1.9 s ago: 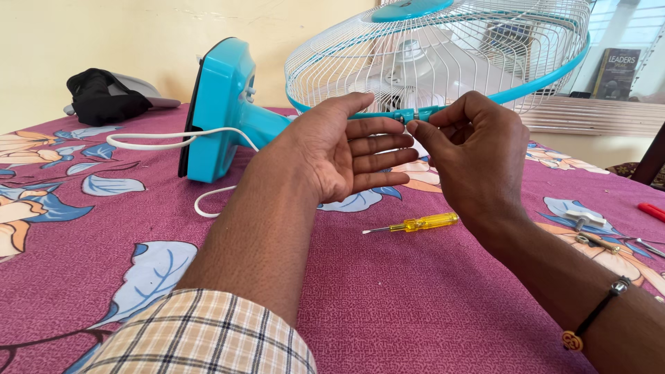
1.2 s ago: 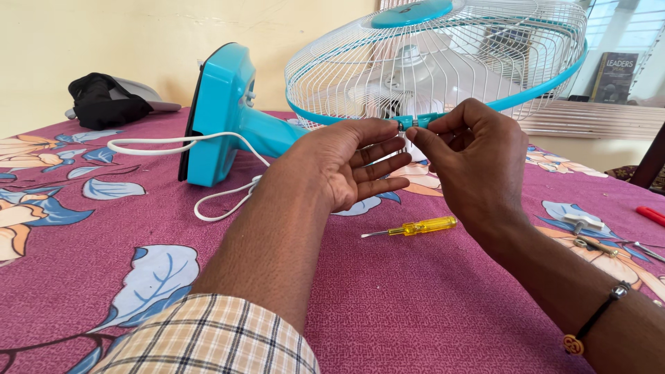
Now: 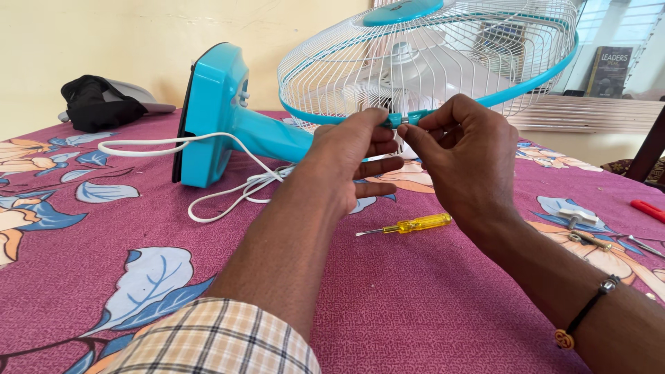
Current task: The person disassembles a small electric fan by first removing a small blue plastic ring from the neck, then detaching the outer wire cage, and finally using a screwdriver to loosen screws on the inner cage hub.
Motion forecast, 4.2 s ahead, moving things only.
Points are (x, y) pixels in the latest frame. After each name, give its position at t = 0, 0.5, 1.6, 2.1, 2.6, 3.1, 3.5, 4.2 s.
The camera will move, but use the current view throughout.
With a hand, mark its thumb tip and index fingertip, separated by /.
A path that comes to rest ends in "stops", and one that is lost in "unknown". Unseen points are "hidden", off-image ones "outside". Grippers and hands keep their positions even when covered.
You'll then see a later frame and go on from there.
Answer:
blue plastic cage rim ring: (418, 116) (414, 117) (414, 118) (415, 119) (414, 118) (412, 116) (406, 118) (403, 121)
left hand: (381, 112)/(393, 136) (387, 116)/(394, 129) (388, 114)/(392, 129) (385, 114)/(388, 131) (390, 114)/(391, 129) (394, 112)/(395, 128) (372, 108)/(385, 130) (370, 112)/(376, 131)
right hand: (405, 127)/(423, 132) (404, 135)/(426, 127) (407, 131)/(424, 124) (408, 132)/(424, 125) (405, 134)/(425, 127) (402, 132)/(422, 129) (398, 133)/(416, 132) (394, 137)/(412, 135)

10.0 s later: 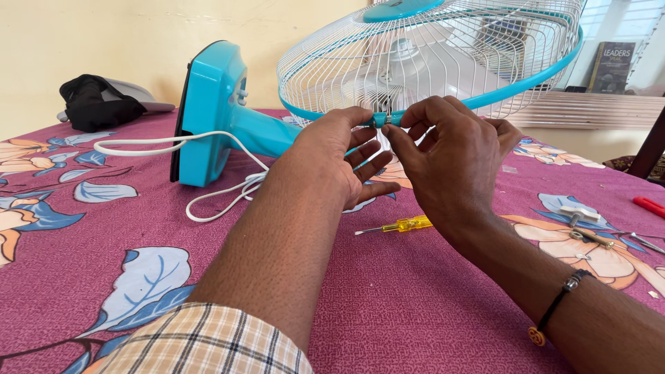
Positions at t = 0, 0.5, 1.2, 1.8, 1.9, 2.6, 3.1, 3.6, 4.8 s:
blue plastic cage rim ring: (397, 118) (396, 117) (395, 116) (401, 119) (409, 120) (438, 122) stops
left hand: (366, 106)/(378, 130) (365, 108)/(370, 131) (363, 107)/(374, 124) (369, 110)/(372, 133) (377, 109)/(383, 128) (406, 113)/(408, 137) stops
right hand: (387, 130)/(406, 132) (385, 131)/(404, 133) (384, 129)/(404, 131) (393, 135)/(412, 135) (400, 139)/(419, 135) (447, 137)/(446, 129) stops

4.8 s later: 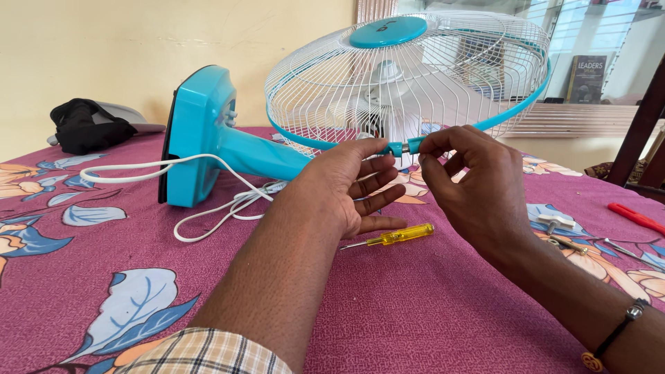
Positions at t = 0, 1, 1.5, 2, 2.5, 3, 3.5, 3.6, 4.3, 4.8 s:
left hand: (384, 139)/(389, 163) (381, 139)/(385, 161) (391, 145)/(392, 148) (394, 140)/(404, 151) (413, 143)/(411, 148) (383, 125)/(393, 141) (363, 108)/(391, 147) (361, 107)/(389, 145) (364, 121)/(383, 146) (371, 133)/(388, 147)
right hand: (424, 159)/(423, 152) (424, 161)/(421, 154) (421, 159)/(425, 150) (415, 151)/(430, 151) (414, 151)/(426, 149) (407, 151)/(427, 152) (408, 151)/(426, 152) (410, 151)/(426, 150) (410, 155)/(427, 156) (410, 159)/(426, 161)

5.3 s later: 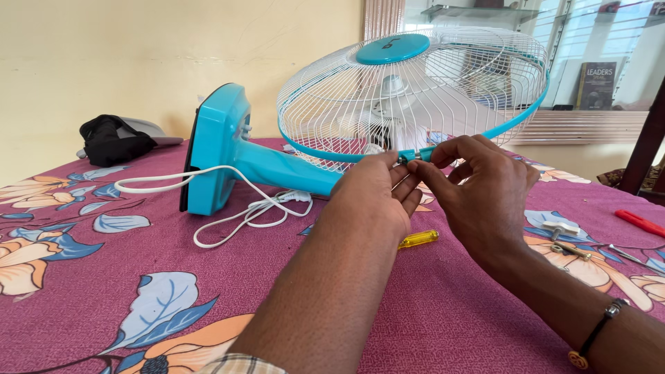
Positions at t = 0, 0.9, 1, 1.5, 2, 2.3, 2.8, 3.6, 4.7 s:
blue plastic cage rim ring: (426, 153) (426, 154) (426, 154) (426, 153) (427, 154) (426, 155) (426, 153) (426, 151) (451, 153)
left hand: (390, 154)/(400, 160) (398, 153)/(405, 172) (394, 149)/(406, 169) (397, 161)/(407, 164) (398, 159)/(407, 171) (390, 161)/(401, 174) (370, 144)/(370, 146) (412, 146)/(414, 145) (419, 153)/(423, 151)
right hand: (417, 167)/(432, 171) (415, 168)/(431, 169) (415, 168)/(431, 169) (419, 166)/(432, 169) (417, 168)/(431, 169) (415, 168)/(433, 169) (416, 169)/(434, 171) (438, 158)/(437, 156) (430, 162)/(429, 156)

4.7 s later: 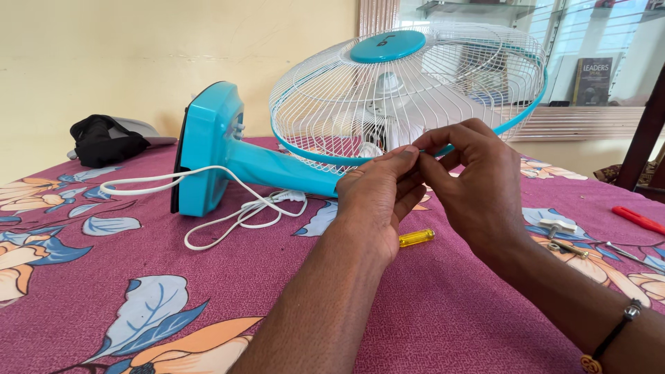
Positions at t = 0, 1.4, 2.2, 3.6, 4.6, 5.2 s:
blue plastic cage rim ring: (442, 151) (420, 150) (419, 151) (426, 148) (450, 143) (456, 138)
small metal screw: hidden hidden hidden (407, 156) (408, 154) (430, 147)
left hand: (409, 150)/(414, 148) (408, 152)/(406, 149) (405, 152)/(406, 147) (384, 159)/(385, 161) (386, 157)/(381, 163) (407, 155)/(416, 147)
right hand: (421, 160)/(420, 153) (517, 241)/(517, 238) (434, 163)/(428, 167) (431, 158)/(430, 156) (425, 151)/(453, 150) (438, 149)/(459, 142)

